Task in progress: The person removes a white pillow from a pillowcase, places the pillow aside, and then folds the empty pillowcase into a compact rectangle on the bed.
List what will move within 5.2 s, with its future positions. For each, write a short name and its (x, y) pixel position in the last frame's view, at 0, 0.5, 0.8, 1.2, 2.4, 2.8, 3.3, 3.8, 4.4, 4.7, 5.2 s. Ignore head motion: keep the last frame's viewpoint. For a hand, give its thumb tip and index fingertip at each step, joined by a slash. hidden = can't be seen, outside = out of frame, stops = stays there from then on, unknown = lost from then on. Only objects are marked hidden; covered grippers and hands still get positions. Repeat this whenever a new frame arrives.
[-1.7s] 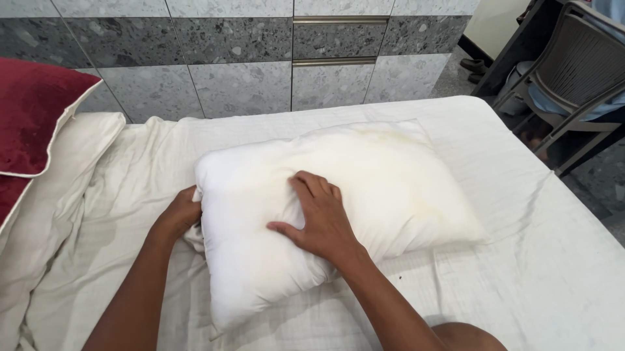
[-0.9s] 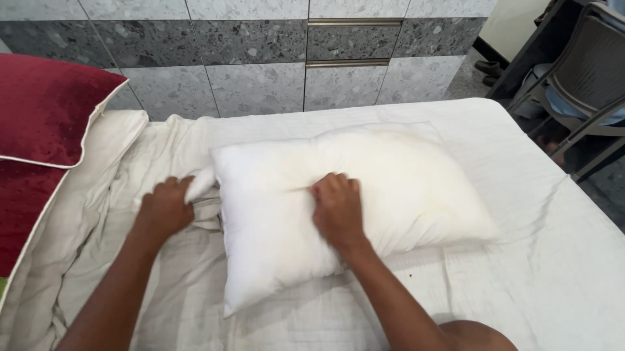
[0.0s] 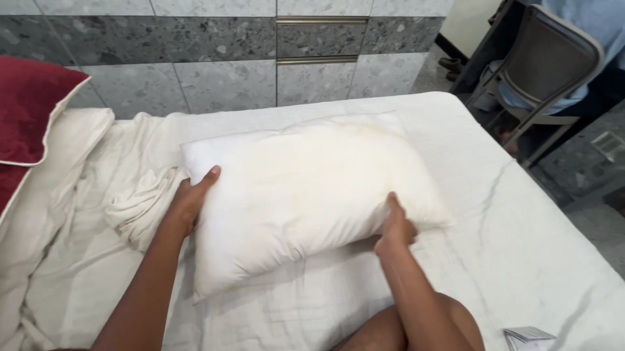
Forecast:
white pillow: (308, 193) (347, 218) (350, 216) (374, 189) (462, 176) (468, 176) (463, 162) stops
white pillowcase: (145, 207) (145, 207) (145, 207) (145, 207) (145, 207) (145, 207) (145, 207) (204, 186) (216, 204) (228, 209) (230, 205)
left hand: (220, 170)/(209, 180) (209, 178)/(218, 191) (310, 183)/(291, 182) (337, 163)/(329, 162) (442, 182)/(399, 154) (405, 165)/(363, 147) (236, 188)/(226, 172) (178, 229)/(152, 221) (198, 214)/(184, 216) (206, 214)/(196, 222) (199, 211)/(180, 193)
right hand: (390, 193)/(394, 214) (420, 179)/(409, 188) (415, 192)/(422, 214) (423, 162)/(431, 147) (504, 145)/(515, 145) (452, 140)/(464, 130) (307, 177)/(308, 164) (269, 205)/(267, 189) (310, 221)/(315, 216) (296, 202)/(302, 207) (298, 186)/(302, 190)

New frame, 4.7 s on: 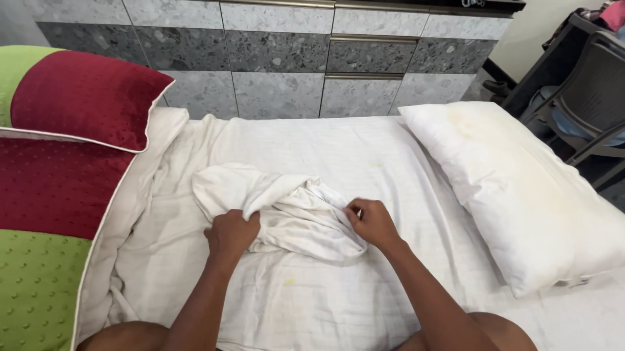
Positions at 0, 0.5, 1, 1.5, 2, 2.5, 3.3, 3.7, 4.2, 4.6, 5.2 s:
white pillowcase: (280, 212) (281, 208) (284, 227) (291, 217) (296, 226) (297, 222) (299, 204) (300, 211) (282, 214) (281, 213) (309, 207)
left hand: (254, 215)/(242, 222) (249, 211)/(232, 192) (234, 249)/(224, 232) (234, 203)/(231, 209) (241, 198)/(239, 200) (261, 221)/(263, 206) (221, 212)/(212, 195) (228, 204)/(230, 189) (311, 209)/(307, 193) (321, 219)/(317, 196) (272, 211)/(278, 203)
right hand: (341, 213)/(345, 218) (342, 197)/(345, 201) (355, 226)/(361, 222) (360, 193)/(357, 185) (382, 183)/(375, 182) (379, 207)/(371, 201) (401, 182)/(394, 184) (404, 187)/(389, 181) (328, 230)/(323, 195) (339, 212)/(325, 195) (387, 170)/(384, 153)

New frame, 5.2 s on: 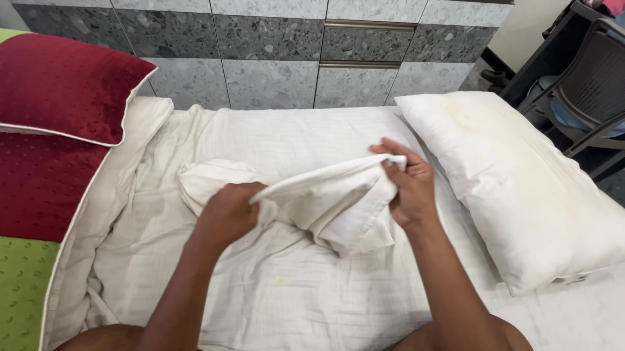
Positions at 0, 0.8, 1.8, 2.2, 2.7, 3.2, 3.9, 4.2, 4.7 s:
white pillowcase: (298, 200) (278, 204) (304, 203) (304, 203) (310, 197) (314, 199) (305, 203) (302, 197) (300, 208)
left hand: (261, 204)/(268, 195) (321, 208)/(313, 198) (299, 190)/(304, 183) (300, 215)/(283, 204) (260, 193)/(259, 189) (230, 196)/(230, 182) (176, 190)/(179, 165) (172, 164)/(175, 160) (155, 179)/(159, 177)
right hand: (381, 162)/(379, 144) (339, 188)/(337, 178) (385, 157)/(381, 153) (390, 156)/(390, 150) (410, 151)/(410, 147) (423, 163)/(423, 160) (417, 170)/(415, 171) (427, 169)/(425, 171) (451, 167)/(449, 169)

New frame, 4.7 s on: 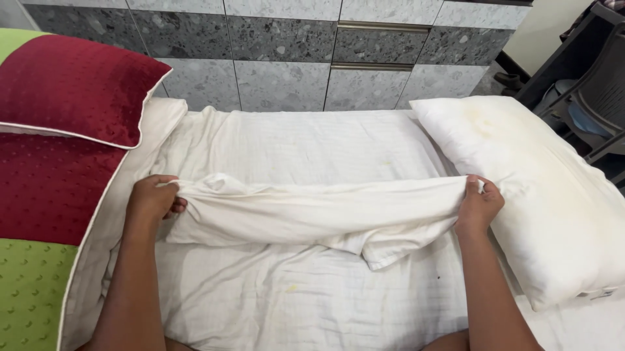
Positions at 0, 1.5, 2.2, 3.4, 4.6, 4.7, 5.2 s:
white pillowcase: (317, 214) (302, 231) (318, 301) (298, 202) (294, 219) stops
left hand: (175, 183)/(178, 181) (262, 211)/(253, 212) (224, 202)/(212, 205) (216, 221)/(217, 205) (187, 210)/(182, 211) (202, 202)/(202, 198) (216, 205)/(212, 210)
right hand: (473, 176)/(471, 177) (358, 230)/(364, 221) (407, 227)/(411, 227) (383, 235)/(394, 216) (415, 230)/(414, 232) (389, 218)/(386, 214) (373, 218)/(373, 219)

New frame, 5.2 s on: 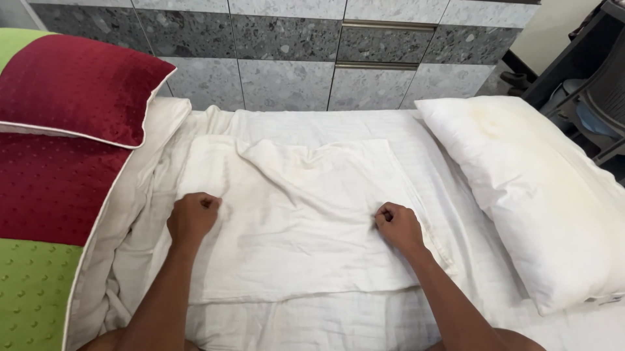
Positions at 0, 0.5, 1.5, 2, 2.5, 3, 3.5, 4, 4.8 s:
white pillowcase: (298, 220) (297, 215) (292, 221) (294, 218) (300, 215) (304, 208) (296, 214) stops
left hand: (219, 203)/(216, 208) (182, 197)/(165, 200) (167, 253)/(143, 257) (186, 163)/(172, 158) (202, 142)/(196, 138) (204, 133)/(192, 121) (238, 156)/(229, 135) (305, 166)/(301, 144) (291, 232)/(283, 207)
right hand: (378, 218)/(378, 219) (401, 205)/(416, 200) (448, 280)/(467, 275) (395, 159)/(399, 168) (407, 141)/(415, 146) (404, 140)/(413, 141) (386, 157)/(396, 142) (330, 161)/(344, 143) (348, 240)/(358, 211)

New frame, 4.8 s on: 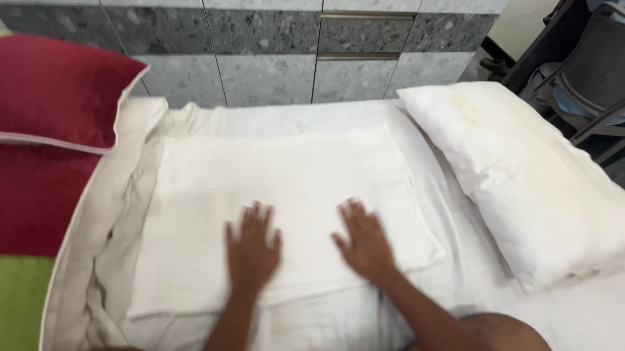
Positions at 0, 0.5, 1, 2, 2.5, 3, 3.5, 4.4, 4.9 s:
left hand: (277, 232)/(268, 207) (161, 234)/(138, 215) (181, 247)/(168, 218) (192, 164)/(160, 161) (210, 156)/(201, 137) (279, 143)/(280, 121) (188, 147)/(175, 129) (185, 210)/(163, 191) (243, 231)/(249, 303)
right hand: (335, 236)/(344, 206) (393, 223)/(415, 194) (387, 232)/(408, 204) (379, 168)/(394, 159) (336, 151)/(352, 132) (288, 138)/(298, 117) (367, 140)/(382, 124) (391, 200)/(409, 181) (359, 207)/(368, 261)

